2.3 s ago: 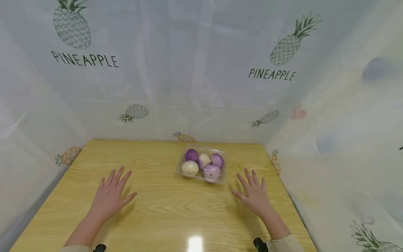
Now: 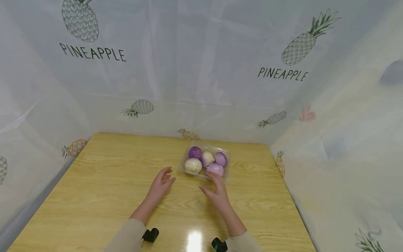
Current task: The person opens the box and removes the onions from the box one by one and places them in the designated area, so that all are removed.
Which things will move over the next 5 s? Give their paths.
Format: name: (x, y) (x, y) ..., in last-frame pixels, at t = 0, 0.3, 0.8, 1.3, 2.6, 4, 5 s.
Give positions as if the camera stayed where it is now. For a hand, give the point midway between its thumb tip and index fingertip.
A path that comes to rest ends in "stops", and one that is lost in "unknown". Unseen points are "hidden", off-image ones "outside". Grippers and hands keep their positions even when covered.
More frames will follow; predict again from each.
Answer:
clear plastic clamshell box: (205, 162) (205, 162) (205, 162) (206, 162) (207, 168) (203, 177) (197, 178)
white and purple onion: (207, 159) (207, 159) (207, 159) (207, 159) (207, 164) (202, 173) (197, 173)
large lilac and purple onion: (215, 171) (215, 171) (215, 171) (215, 171) (220, 173) (216, 182) (211, 180)
left hand: (172, 174) (177, 174) (181, 172) (181, 174) (185, 190) (183, 206) (180, 206)
right hand: (203, 183) (197, 182) (194, 182) (195, 182) (190, 194) (183, 208) (182, 208)

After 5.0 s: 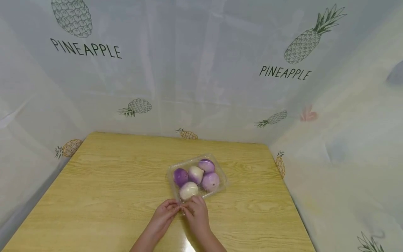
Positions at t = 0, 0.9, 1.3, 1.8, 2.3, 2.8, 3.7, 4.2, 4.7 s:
clear plastic clamshell box: (196, 180) (192, 180) (192, 180) (192, 178) (188, 178) (179, 178) (177, 176) (175, 176) (174, 176)
white and purple onion: (196, 174) (192, 174) (191, 174) (191, 172) (188, 173) (181, 173) (179, 171) stops
large lilac and purple onion: (210, 182) (207, 181) (207, 180) (206, 179) (201, 183) (192, 186) (187, 186) (185, 186) (181, 187)
left hand: (179, 209) (177, 211) (177, 210) (176, 206) (164, 201) (149, 196) (148, 197) (161, 202) (176, 208)
right hand: (180, 211) (179, 211) (178, 210) (186, 206) (204, 203) (205, 201) (195, 203) (192, 205) (188, 209)

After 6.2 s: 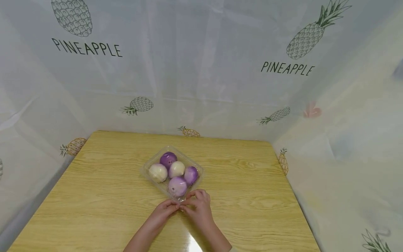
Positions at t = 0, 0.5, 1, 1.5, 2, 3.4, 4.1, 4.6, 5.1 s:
clear plastic clamshell box: (173, 174) (173, 174) (173, 175) (174, 175) (171, 175) (170, 180) (168, 184) (163, 189) (158, 188)
white and purple onion: (177, 169) (177, 170) (177, 171) (178, 171) (175, 172) (174, 175) (171, 179) (167, 184) (161, 183)
large lilac and purple onion: (178, 186) (177, 186) (177, 188) (177, 188) (174, 188) (177, 192) (176, 196) (175, 201) (169, 200)
left hand: (180, 209) (180, 209) (178, 210) (175, 209) (173, 211) (141, 195) (133, 195) (130, 201) (124, 203)
right hand: (180, 210) (179, 208) (178, 209) (177, 210) (174, 210) (186, 207) (191, 200) (197, 186) (191, 173)

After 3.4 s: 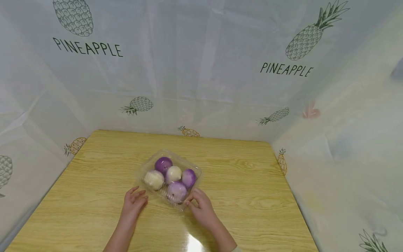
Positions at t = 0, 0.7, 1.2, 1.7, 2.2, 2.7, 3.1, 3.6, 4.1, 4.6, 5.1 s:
clear plastic clamshell box: (169, 180) (167, 183) (163, 188) (158, 187) (156, 184) stops
white and purple onion: (173, 174) (170, 178) (166, 184) (160, 183) stops
large lilac and purple onion: (176, 192) (175, 195) (171, 202) (165, 203) (161, 196) stops
left hand: (140, 194) (133, 194) (129, 200) (123, 202) stops
right hand: (185, 206) (191, 200) (196, 185) (190, 173) (188, 158) (191, 149) (191, 151) (189, 156) (188, 162) (185, 169) (169, 177)

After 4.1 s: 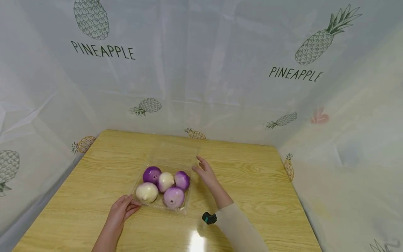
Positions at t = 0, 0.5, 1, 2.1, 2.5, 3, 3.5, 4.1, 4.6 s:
white and purple onion: (166, 181) (166, 181) (166, 181) (165, 181) (165, 181) (167, 177) (177, 172) (195, 168) (199, 167)
right hand: (195, 163) (192, 170) (176, 178) (163, 182) (162, 182) (164, 178) (174, 172) (193, 167) (198, 167)

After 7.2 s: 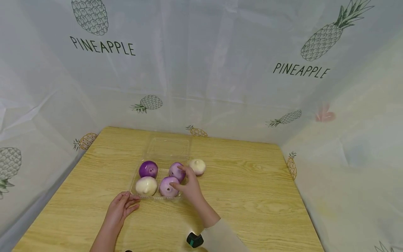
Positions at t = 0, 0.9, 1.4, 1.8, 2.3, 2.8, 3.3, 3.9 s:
right hand: (174, 176) (165, 187) (167, 187) (168, 187) (168, 187) (168, 187) (167, 192) (167, 188)

